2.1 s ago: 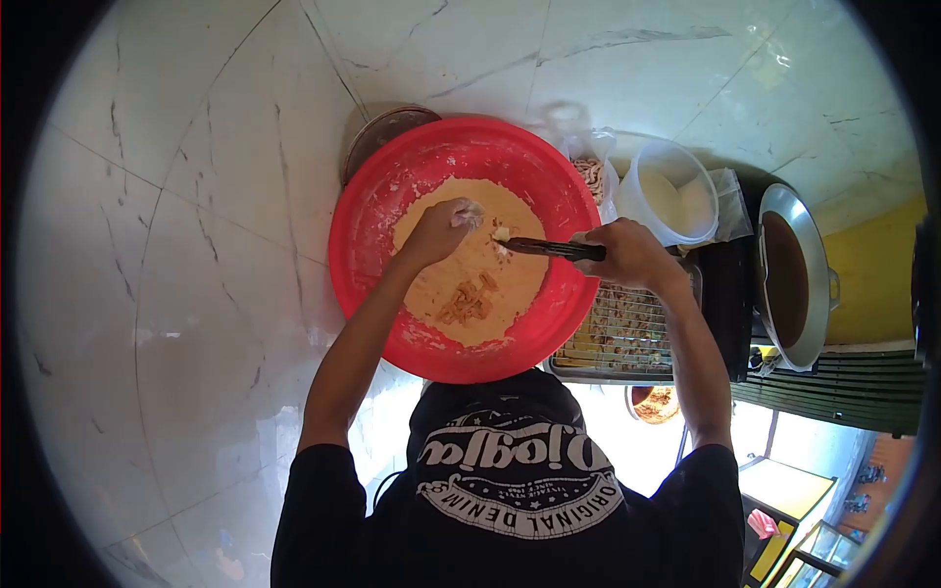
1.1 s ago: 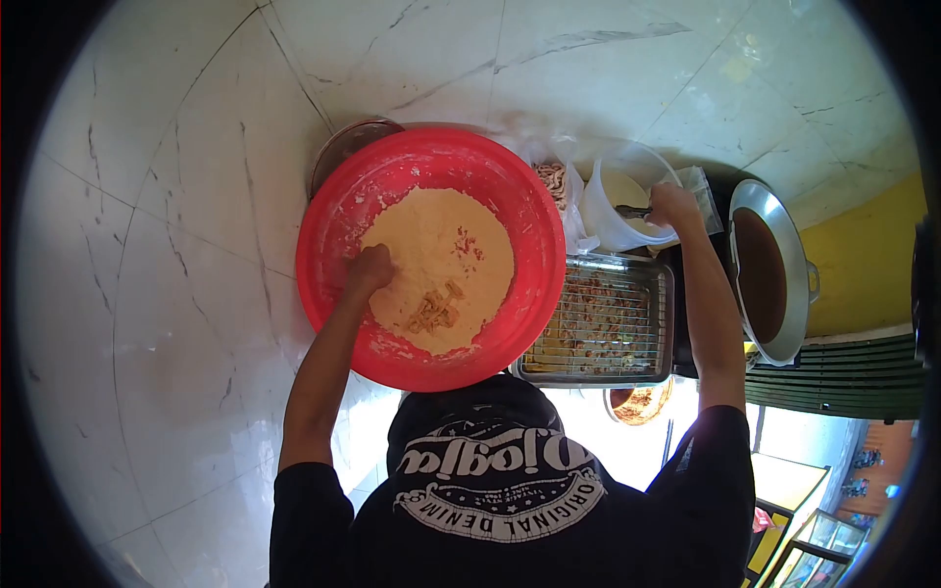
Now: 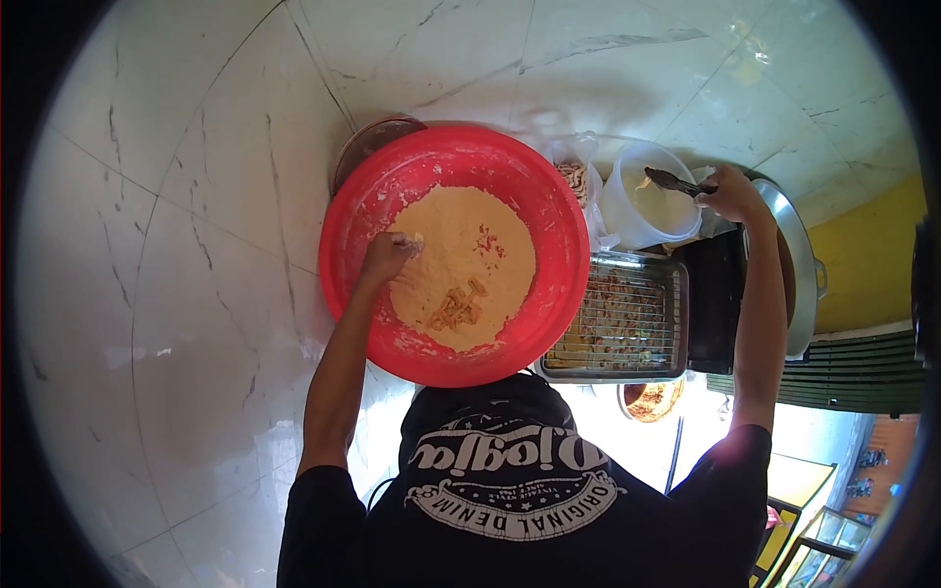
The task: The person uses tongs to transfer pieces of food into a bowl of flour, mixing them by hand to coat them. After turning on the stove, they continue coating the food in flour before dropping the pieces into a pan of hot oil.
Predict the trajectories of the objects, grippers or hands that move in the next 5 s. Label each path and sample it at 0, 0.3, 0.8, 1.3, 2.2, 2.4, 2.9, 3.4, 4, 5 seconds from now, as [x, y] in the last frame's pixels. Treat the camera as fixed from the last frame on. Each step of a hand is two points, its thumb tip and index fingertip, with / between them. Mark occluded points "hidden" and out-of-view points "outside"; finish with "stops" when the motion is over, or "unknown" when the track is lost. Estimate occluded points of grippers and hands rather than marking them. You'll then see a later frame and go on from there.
black kitchen tongs: [678, 184] [674, 186] [677, 190] [675, 195] [578, 219] [513, 282] [518, 250] [485, 265] [642, 169] [693, 166]
small battered food piece: [644, 182] [643, 183] [649, 186] [642, 187] [533, 211] [473, 290] hidden hidden hidden hidden
small battered food piece: hidden hidden hidden hidden hidden hidden hidden [430, 267] [610, 159] [658, 161]
left hand: [420, 247]/[409, 252] [417, 249]/[405, 244] [415, 258]/[402, 254] [410, 256]/[396, 255] [411, 263]/[406, 254] [412, 262]/[411, 258] [414, 257]/[412, 254] [431, 257]/[433, 247] [422, 288]/[413, 274] [411, 288]/[404, 281]
right hand: [704, 201]/[705, 194] [702, 207]/[703, 198] [700, 212]/[705, 208] [699, 212]/[700, 204] [623, 238]/[617, 222] [543, 295]/[539, 275] [550, 268]/[546, 247] [518, 280]/[514, 259] [691, 190]/[687, 167] [711, 189]/[715, 174]

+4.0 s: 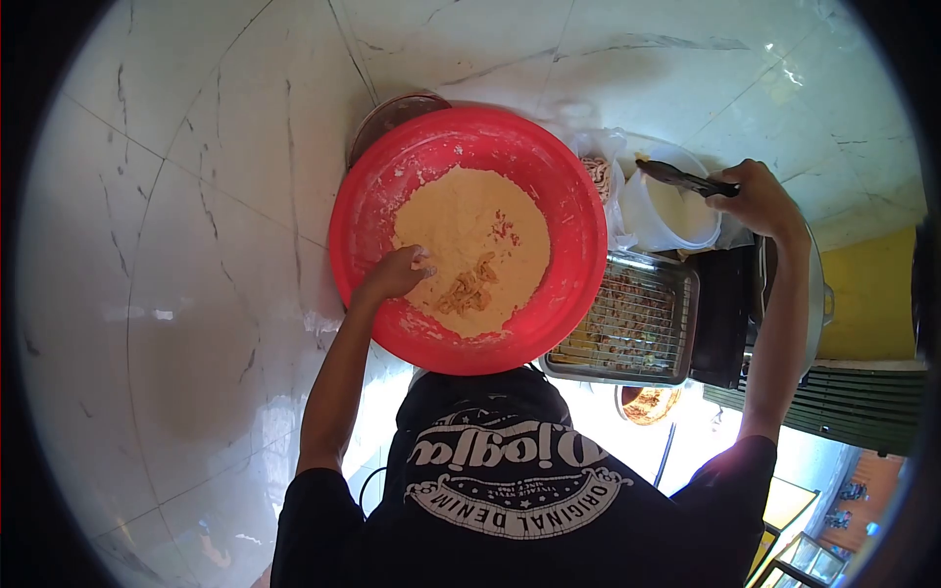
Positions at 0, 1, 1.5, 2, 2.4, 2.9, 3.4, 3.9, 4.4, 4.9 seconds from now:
black kitchen tongs: [687, 179] [716, 181] [715, 195] [699, 214] [699, 218] [538, 286] [535, 287] [672, 212] [655, 228] [655, 228]
small battered food piece: [641, 160] [686, 167] [684, 181] [667, 199] [667, 204] [491, 275] hidden hidden hidden hidden
right hand: [718, 202]/[716, 178] [734, 203]/[740, 187] [735, 218]/[744, 203] [715, 235]/[720, 223] [713, 238]/[721, 223] [564, 302]/[566, 284] [562, 300]/[565, 288] [688, 228]/[701, 221] [637, 193]/[655, 181] [538, 253]/[539, 257]

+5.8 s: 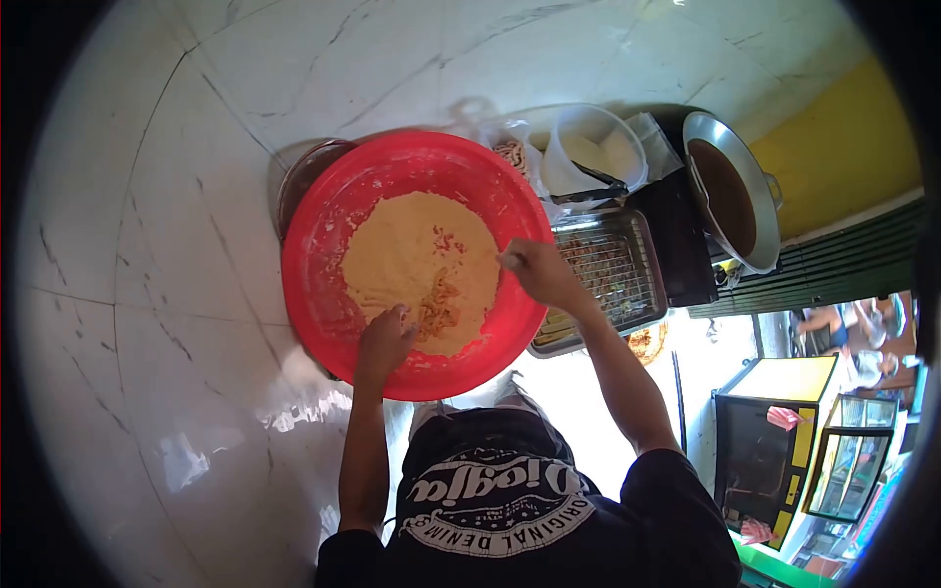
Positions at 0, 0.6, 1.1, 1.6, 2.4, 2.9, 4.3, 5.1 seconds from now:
left hand: [417, 325]/[405, 309] [493, 309]/[480, 310] stops
right hand: [509, 259]/[517, 264] [755, 172]/[755, 170] [766, 164]/[767, 160] [807, 218]/[809, 211] [718, 281]/[717, 278] [725, 273]/[718, 276] stops

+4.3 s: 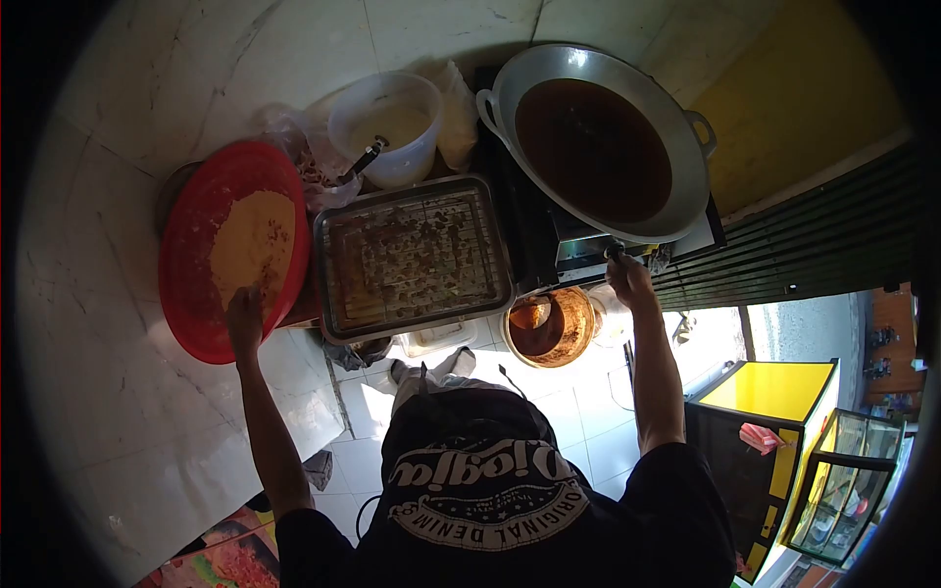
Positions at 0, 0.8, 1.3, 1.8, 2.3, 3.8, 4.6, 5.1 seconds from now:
left hand: [254, 289]/[255, 297] [252, 286]/[255, 297] [253, 285]/[255, 297] [261, 294]/[262, 294] [206, 359]/[203, 350] [187, 297]/[189, 295] stops
right hand: [622, 250]/[613, 257] [624, 251]/[616, 255] [624, 251]/[614, 254] [604, 279]/[594, 284] [499, 373]/[510, 370] [629, 86]/[652, 84] [632, 113]/[663, 107] [400, 67]/[414, 71]

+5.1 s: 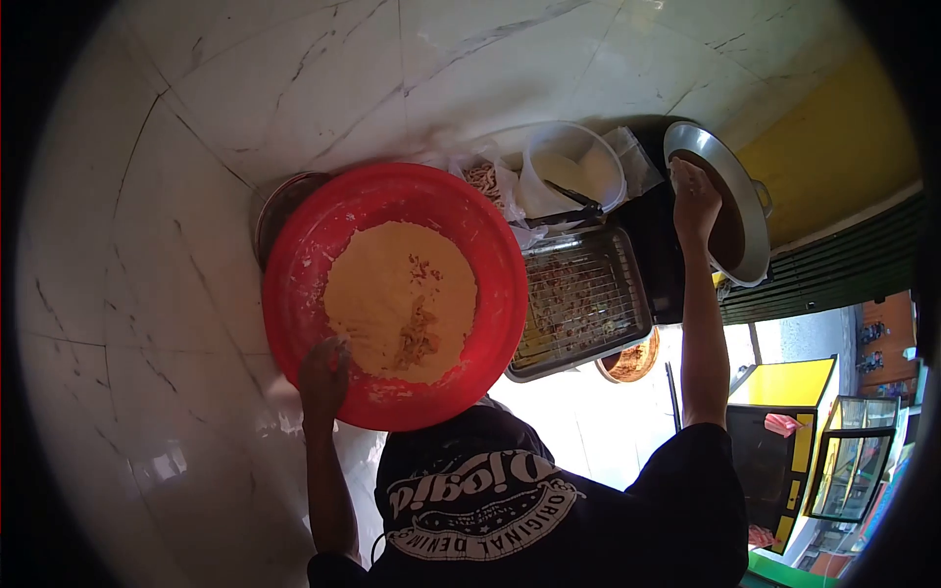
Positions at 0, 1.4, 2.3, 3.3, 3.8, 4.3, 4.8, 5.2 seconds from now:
left hand: [341, 351]/[338, 341] [394, 325]/[395, 340] [397, 336]/[406, 344] [386, 320]/[404, 337] [392, 317]/[411, 333] [415, 331]/[411, 339] [418, 334]/[429, 342] [414, 347]/[413, 346]
right hand: [678, 166]/[676, 167] [429, 313]/[448, 320] [415, 329]/[419, 337] [409, 315]/[429, 328] [406, 311]/[430, 324] [417, 334]/[428, 330] [426, 355]/[424, 341] [439, 347]/[430, 338]

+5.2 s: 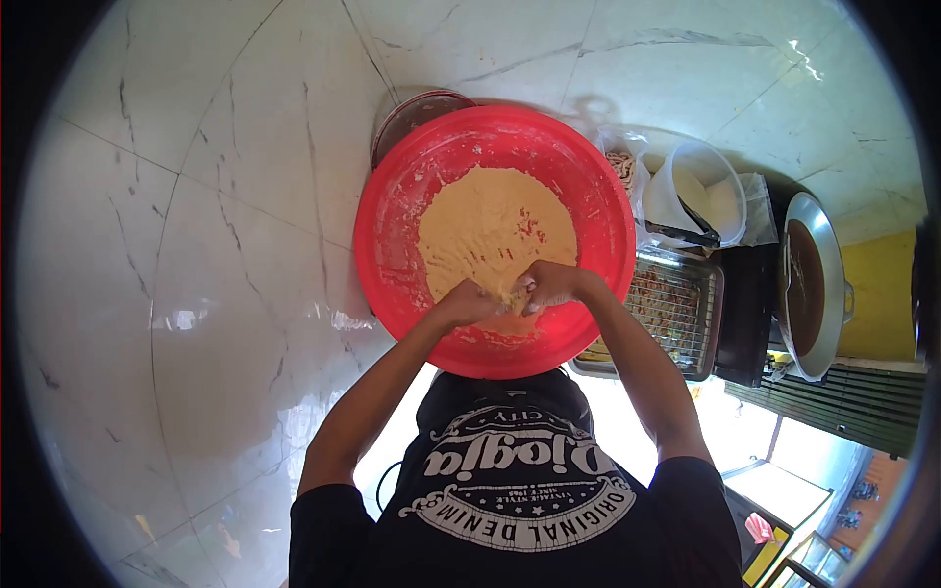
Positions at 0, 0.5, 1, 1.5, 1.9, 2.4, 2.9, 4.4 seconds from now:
left hand: [502, 300]/[500, 299] [491, 265]/[495, 289] [507, 291]/[496, 299] [507, 299]/[507, 305] [484, 268]/[480, 272] [497, 268]/[497, 289] [493, 273]/[499, 293] [506, 308]/[503, 315]
right hand: [526, 310]/[519, 298] [506, 267]/[514, 286] [511, 293]/[515, 296] [513, 309]/[519, 296] [534, 261]/[543, 255] [508, 285]/[516, 290] [499, 275]/[510, 290] [517, 295]/[526, 298]

